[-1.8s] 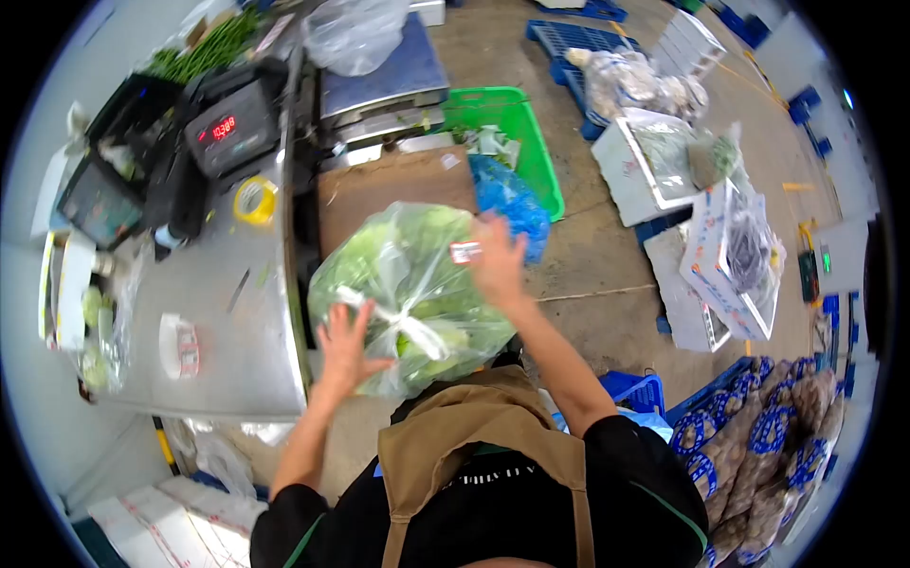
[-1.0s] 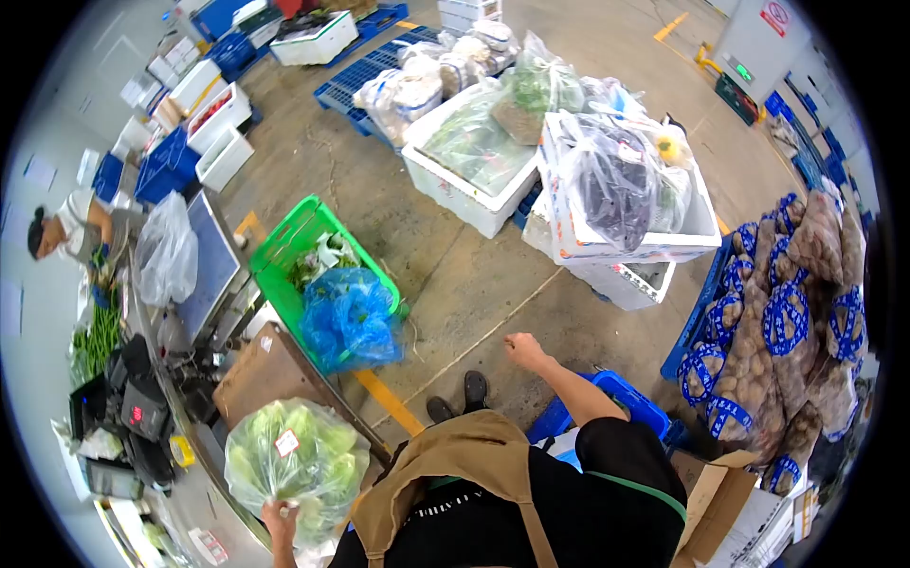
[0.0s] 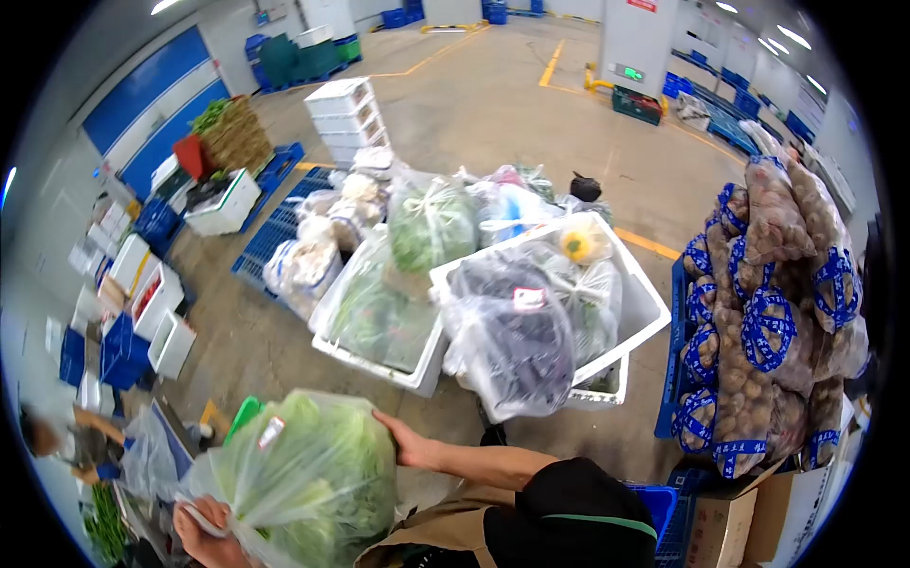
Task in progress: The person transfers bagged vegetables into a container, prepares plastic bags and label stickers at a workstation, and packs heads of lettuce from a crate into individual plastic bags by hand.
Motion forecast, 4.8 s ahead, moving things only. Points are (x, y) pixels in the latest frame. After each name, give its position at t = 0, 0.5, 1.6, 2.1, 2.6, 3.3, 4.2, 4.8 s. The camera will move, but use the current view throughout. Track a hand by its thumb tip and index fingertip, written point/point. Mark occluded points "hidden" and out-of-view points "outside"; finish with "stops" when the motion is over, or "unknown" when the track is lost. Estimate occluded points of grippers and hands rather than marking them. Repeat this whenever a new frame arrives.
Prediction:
large clear bag of green lettuce: (296, 483) (515, 123) (583, 186) (548, 169) hidden hidden hidden hidden
left hand: (183, 515)/(200, 522) (463, 35)/(472, 46) (578, 197)/(579, 191) (473, 222)/(474, 216) unknown
right hand: (373, 412)/(357, 424) (567, 168)/(549, 159) (590, 226)/(595, 219) (585, 222)/(587, 218) unknown

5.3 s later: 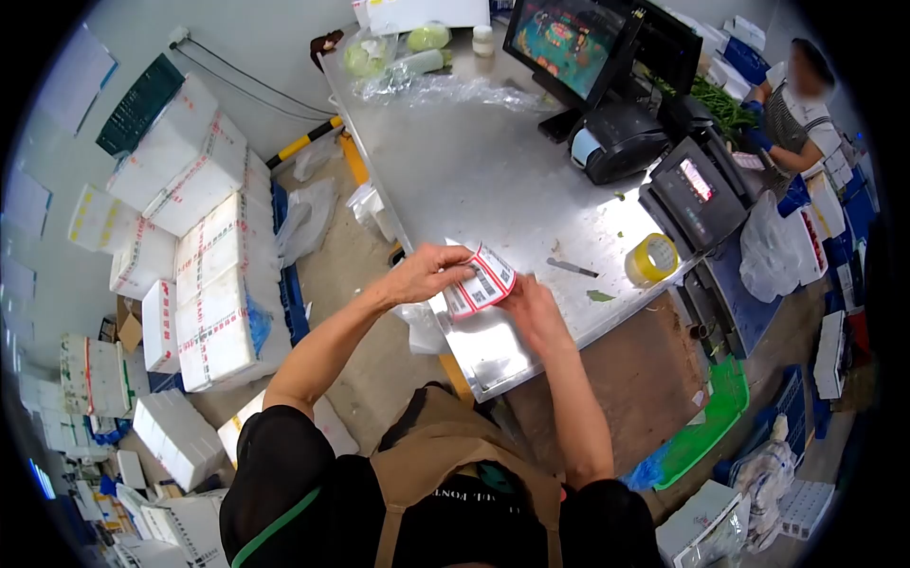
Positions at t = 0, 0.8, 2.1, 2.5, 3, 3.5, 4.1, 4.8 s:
strip of red and white label stickers: (481, 281) (552, 286) (525, 237) (523, 265) stops
small translucent plastic bag: hidden hidden (356, 197) (349, 194) (357, 198) (349, 215) (334, 258) (415, 350)
left hand: (472, 276)/(476, 268) (396, 296)/(400, 303) (346, 195)/(350, 202) (333, 191)/(332, 195) (359, 191)/(356, 192) (320, 220)/(322, 224) (332, 282)/(340, 274) (404, 365)/(422, 366)
right hand: (524, 276)/(503, 271) (545, 218)/(563, 204) (443, 260)/(443, 249) (393, 275)/(389, 263) (388, 277)/(384, 267) (381, 275)/(378, 264) (370, 240)/(370, 256) (439, 336)/(445, 339)

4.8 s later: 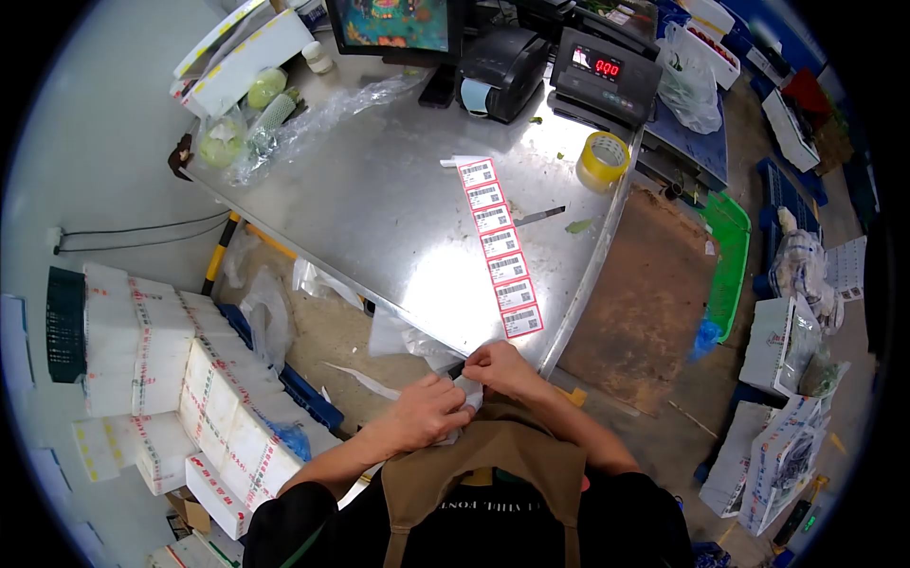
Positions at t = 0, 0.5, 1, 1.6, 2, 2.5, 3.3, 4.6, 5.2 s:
small translucent plastic bag: (452, 398) (474, 366) (479, 341) (586, 462) (572, 521) (625, 530) outside outside outside
head of green lettuce: hidden hidden hidden outside outside outside outside outside (651, 567)
left hand: (453, 421)/(470, 413) (467, 379)/(464, 360) (397, 346)/(409, 344) (519, 455)/(545, 449) (534, 469)/(553, 458) (643, 521)/(643, 514) outside outside outside
right hand: (463, 368)/(469, 365) (475, 372)/(473, 339) (573, 332)/(576, 318) (588, 504)/(611, 488) (589, 559)/(614, 552) outside outside outside outside

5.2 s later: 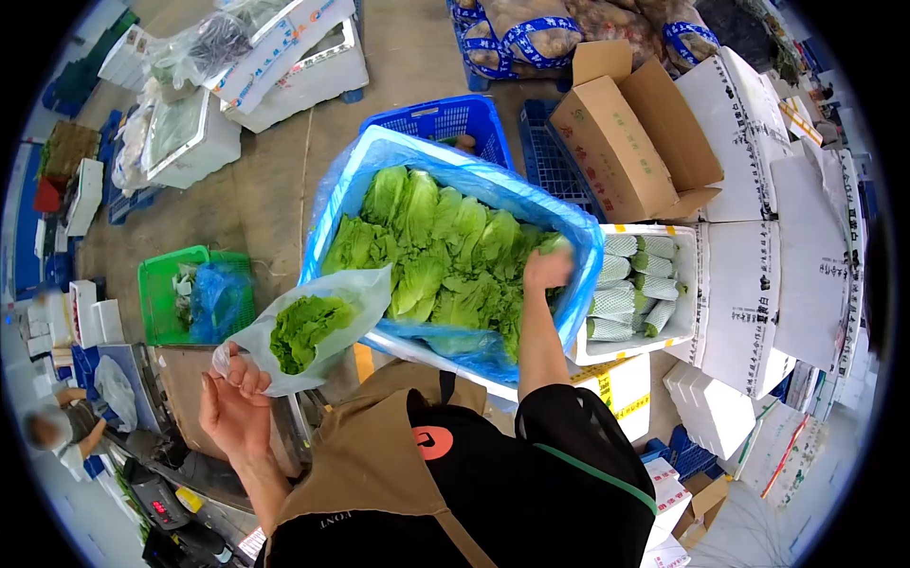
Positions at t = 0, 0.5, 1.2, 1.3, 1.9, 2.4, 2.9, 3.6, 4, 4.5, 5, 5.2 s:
small translucent plastic bag: (309, 331) (269, 408) (236, 450) (224, 465) (190, 449) (217, 466) (222, 485) (223, 451) (214, 450) (216, 447) (218, 450) (216, 456)
head of green lettuce: (309, 331) (335, 323) (298, 340) (280, 355) (216, 393) (248, 406) (248, 406) hidden hidden hidden hidden hidden
head of green lettuce: (549, 256) hidden hidden hidden (338, 324) (186, 466) (229, 449) (219, 438) (219, 438) (217, 431) (231, 424) (229, 436)
left hand: (204, 373)/(232, 343) (214, 393)/(233, 375) (183, 439)/(196, 430) (168, 456)/(180, 442) (174, 454)/(181, 457) (224, 487)/(228, 481) (229, 498)/(228, 487) (228, 470)/(222, 468) (217, 440)/(218, 440) (205, 450)/(207, 444) (211, 473)/(210, 463) (211, 474)/(210, 465)
right hand: (538, 249)/(571, 255) (518, 247)/(547, 243) (448, 237)/(475, 217) (448, 238)/(475, 217) (334, 324)/(334, 274) (179, 474)/(163, 448) (229, 470)/(231, 448) (217, 432)/(217, 418) (212, 453)/(212, 451) (228, 456)/(204, 450) (235, 437)/(214, 443) (226, 446)/(212, 453)

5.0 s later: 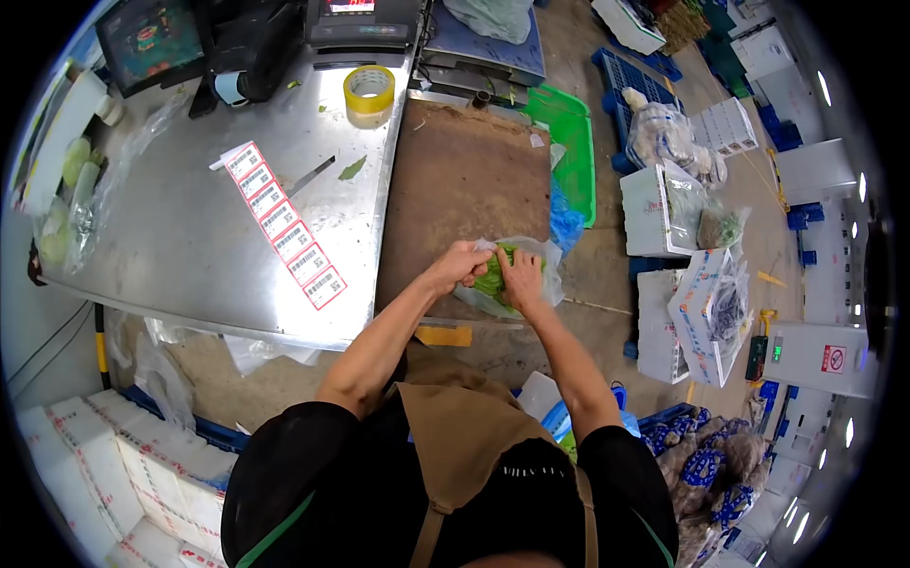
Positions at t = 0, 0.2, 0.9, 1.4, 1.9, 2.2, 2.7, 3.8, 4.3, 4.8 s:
small translucent plastic bag: (509, 275) (508, 275) (488, 235) (476, 234) (474, 241) (475, 243) (490, 244) (441, 234) (479, 245) (479, 245)
head of green lettuce: (502, 273) (498, 273) (478, 232) (465, 233) (464, 238) (464, 238) (472, 242) (598, 292) (590, 484) (596, 488)
left hand: (488, 251)/(496, 251) (481, 245)/(489, 242) (462, 210)/(459, 214) (454, 218)/(430, 205) (451, 228)/(428, 213) (445, 220)/(438, 226) (453, 215)/(461, 229) (417, 212)/(412, 210) (585, 392)/(591, 383) (552, 471)/(552, 471)
right hand: (501, 290)/(501, 252) (507, 288)/(500, 252) (483, 248)/(497, 211) (466, 252)/(466, 231) (467, 274)/(499, 274) (496, 259)/(502, 264) (466, 270)/(474, 232) (599, 324)/(606, 305) (590, 484)/(583, 483) (507, 500)/(514, 496)

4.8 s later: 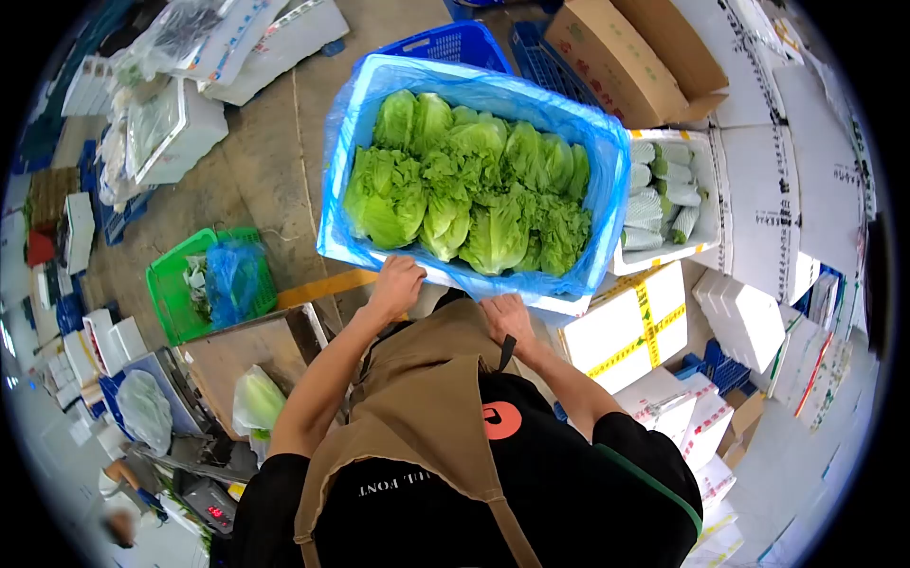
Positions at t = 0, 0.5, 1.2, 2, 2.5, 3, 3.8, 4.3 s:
head of green lettuce: (446, 220) (446, 220) (446, 208) (448, 210) (449, 194) (454, 199) (445, 224) (350, 265)
left hand: (424, 277)/(426, 273) (492, 255)/(490, 265) (464, 243)/(437, 227) (452, 255)/(440, 207) (457, 220)/(432, 204) (434, 207)/(424, 203) (399, 239)/(384, 193) (262, 290)/(278, 272)
right hand: (492, 314)/(486, 302) (541, 313)/(542, 303) (517, 256)/(513, 218) (515, 257)/(513, 219) (492, 269)/(499, 214) (450, 231)/(477, 188) (492, 179)/(500, 143) (358, 246)/(347, 254)

